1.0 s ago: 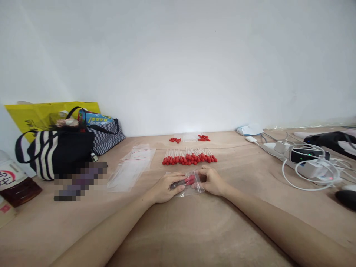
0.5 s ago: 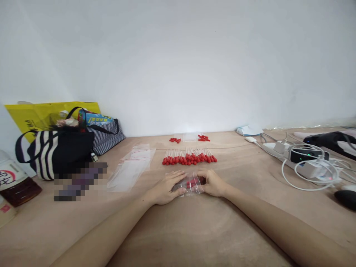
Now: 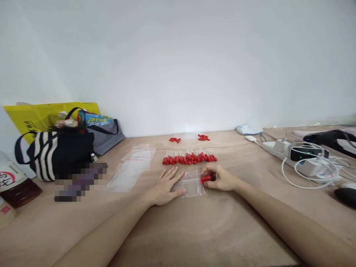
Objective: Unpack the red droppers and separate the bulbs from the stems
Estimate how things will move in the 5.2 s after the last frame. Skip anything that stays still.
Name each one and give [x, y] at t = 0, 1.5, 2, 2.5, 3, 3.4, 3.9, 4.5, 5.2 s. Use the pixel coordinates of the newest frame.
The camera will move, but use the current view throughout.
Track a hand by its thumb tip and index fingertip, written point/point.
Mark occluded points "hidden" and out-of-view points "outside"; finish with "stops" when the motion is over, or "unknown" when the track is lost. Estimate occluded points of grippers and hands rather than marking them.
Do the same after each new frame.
clear zip bag: hidden [174, 178] [131, 168] [146, 168] [144, 171] [135, 170] [131, 172] [129, 176] [129, 176]
bunch of red droppers: [206, 179] [213, 155] [222, 153] [221, 156] [216, 157] [215, 157] [216, 157] [215, 157] hidden
right hand: [205, 184]/[202, 178] [208, 156]/[209, 153] [220, 151]/[219, 150] [221, 155]/[221, 155] [214, 156]/[217, 154] [214, 155]/[218, 156] [217, 153]/[217, 154] [207, 197]/[197, 180] [200, 156]/[203, 155]

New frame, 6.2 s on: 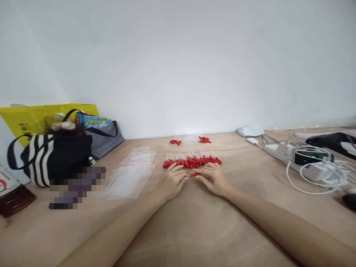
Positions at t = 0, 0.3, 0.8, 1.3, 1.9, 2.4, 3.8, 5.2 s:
red dropper bulb: [195, 175] [194, 176] [194, 178] [198, 176] [202, 172] stops
clear dropper stem: [186, 176] [187, 177] [186, 180] [186, 177] [180, 172] [184, 174] [195, 178] [195, 178]
red dropper bulb: hidden hidden hidden hidden [165, 166] [165, 166] hidden [186, 181]
clear dropper stem: hidden hidden hidden hidden [167, 157] [167, 157] hidden [193, 181]
left hand: [188, 178]/[190, 176] [189, 178]/[189, 178] [188, 178]/[187, 181] [184, 177]/[184, 180] [177, 175]/[182, 175] [182, 179]/[181, 176] [180, 168]/[177, 161] [180, 183]/[187, 186]
right hand: [196, 178]/[193, 173] [194, 178]/[192, 175] [193, 180]/[195, 179] [200, 177]/[202, 180] [200, 175]/[202, 174] [200, 177]/[203, 174] [204, 176]/[199, 173] [196, 183]/[193, 181]

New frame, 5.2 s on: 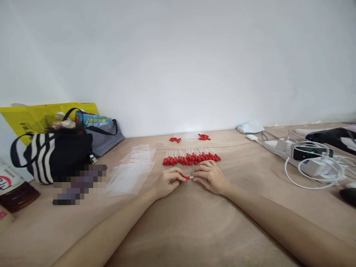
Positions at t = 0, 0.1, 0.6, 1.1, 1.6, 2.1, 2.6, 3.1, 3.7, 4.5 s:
red dropper bulb: [185, 177] [183, 179] [186, 178] [185, 180] [175, 176] [156, 169] [163, 172] [166, 168] stops
clear dropper stem: [192, 177] [192, 178] [192, 178] [192, 180] [197, 177] [199, 173] [193, 175] hidden hidden hidden
red dropper bulb: hidden hidden hidden hidden hidden hidden hidden hidden [162, 162] [181, 178]
clear dropper stem: hidden hidden hidden hidden hidden hidden hidden hidden [163, 154] [191, 176]
left hand: [178, 180]/[186, 183] [178, 181]/[188, 179] [189, 182]/[190, 180] [187, 183]/[186, 186] [177, 177]/[179, 180] [157, 167]/[161, 162] [163, 169]/[158, 162] [168, 161]/[167, 159] [160, 157]/[157, 156] [178, 180]/[180, 177]
right hand: [195, 180]/[191, 178] [195, 179]/[192, 178] [194, 180]/[194, 181] [195, 181]/[196, 183] [201, 178]/[201, 180] [203, 169]/[198, 169] [194, 176]/[194, 176] [188, 190]/[189, 174] [192, 195]/[186, 180] [195, 177]/[193, 176]

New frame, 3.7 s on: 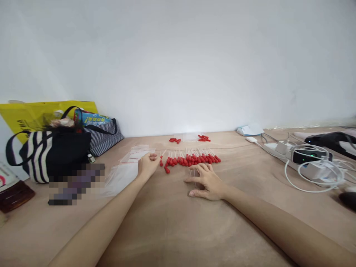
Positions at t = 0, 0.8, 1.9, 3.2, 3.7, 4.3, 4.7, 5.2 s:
red dropper bulb: [161, 163] [181, 180] [181, 182] [153, 171] stops
clear dropper stem: [163, 154] [191, 178] [189, 181] [192, 177] hidden hidden hidden hidden
red dropper bulb: hidden [157, 164] [157, 164] hidden hidden [180, 174] [183, 176] [184, 180]
clear dropper stem: hidden [158, 156] [158, 156] [158, 156] [159, 147] [187, 174] [188, 176] [189, 179]
left hand: [159, 158]/[157, 157] [177, 181]/[180, 178] [180, 183]/[184, 187] [159, 161]/[154, 163] [158, 156]/[156, 160] [181, 176]/[179, 176] [187, 179]/[188, 173] [184, 182]/[185, 184]
right hand: [191, 197]/[186, 182] [194, 179]/[193, 177] [195, 182]/[196, 185] [182, 188]/[186, 176] [183, 188]/[186, 167] [191, 181]/[186, 170] [192, 177]/[189, 177] [195, 179]/[192, 181]

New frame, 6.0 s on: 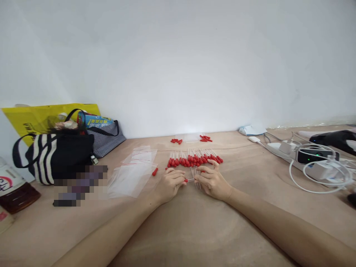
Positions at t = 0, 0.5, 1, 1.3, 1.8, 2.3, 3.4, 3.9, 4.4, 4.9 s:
red dropper bulb: [185, 182] [172, 175] [161, 170] [160, 170] [165, 169] stops
clear dropper stem: [191, 180] [194, 168] [190, 174] [187, 178] [182, 182] stops
red dropper bulb: hidden hidden hidden hidden [169, 163] [169, 163] [185, 178] [187, 181] stops
clear dropper stem: hidden hidden hidden hidden [171, 155] [171, 155] [194, 178] [194, 181] stops
left hand: [186, 182]/[188, 185] [165, 167]/[169, 162] [166, 169]/[162, 162] [160, 174]/[162, 168] [164, 165]/[164, 164] [170, 158]/[168, 165] [187, 181]/[189, 175] [186, 182]/[188, 185] [185, 183]/[189, 186] [183, 182]/[186, 187]
right hand: [197, 179]/[195, 181] [202, 170]/[196, 167] [192, 176]/[190, 178] [184, 188]/[189, 179] [201, 173]/[202, 172] [203, 177]/[202, 175] [195, 178]/[193, 178] [197, 181]/[195, 182] stops

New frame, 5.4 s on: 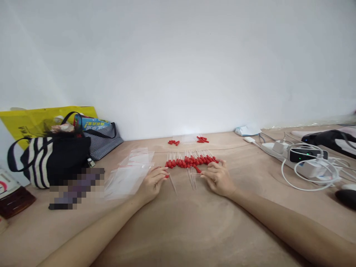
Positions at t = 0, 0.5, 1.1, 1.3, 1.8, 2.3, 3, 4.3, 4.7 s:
clear dropper stem: [174, 185] [174, 185] [176, 182] [180, 180] [185, 179] stops
red dropper bulb: [167, 177] [154, 166] [156, 172] stops
clear dropper stem: [198, 176] [191, 175] [188, 179] hidden hidden hidden hidden hidden hidden
red dropper bulb: hidden hidden hidden hidden [206, 162] [205, 162] [195, 170] [191, 184] [200, 172]
clear dropper stem: hidden hidden hidden hidden hidden hidden [185, 169] [184, 184] [171, 172]
left hand: [169, 180]/[174, 181] [156, 167]/[156, 161] [179, 192]/[178, 183] [182, 193]/[183, 182] [186, 187]/[186, 172] [184, 189]/[185, 175] [179, 179]/[182, 167] [183, 183]/[182, 186] [167, 176]/[171, 173]
right hand: [200, 177]/[199, 178] [195, 174]/[190, 173] [181, 189]/[185, 179] [190, 172]/[190, 174] [203, 162]/[202, 163] [201, 160]/[201, 160] [199, 170]/[197, 170] [192, 184]/[194, 185] [207, 174]/[202, 173]

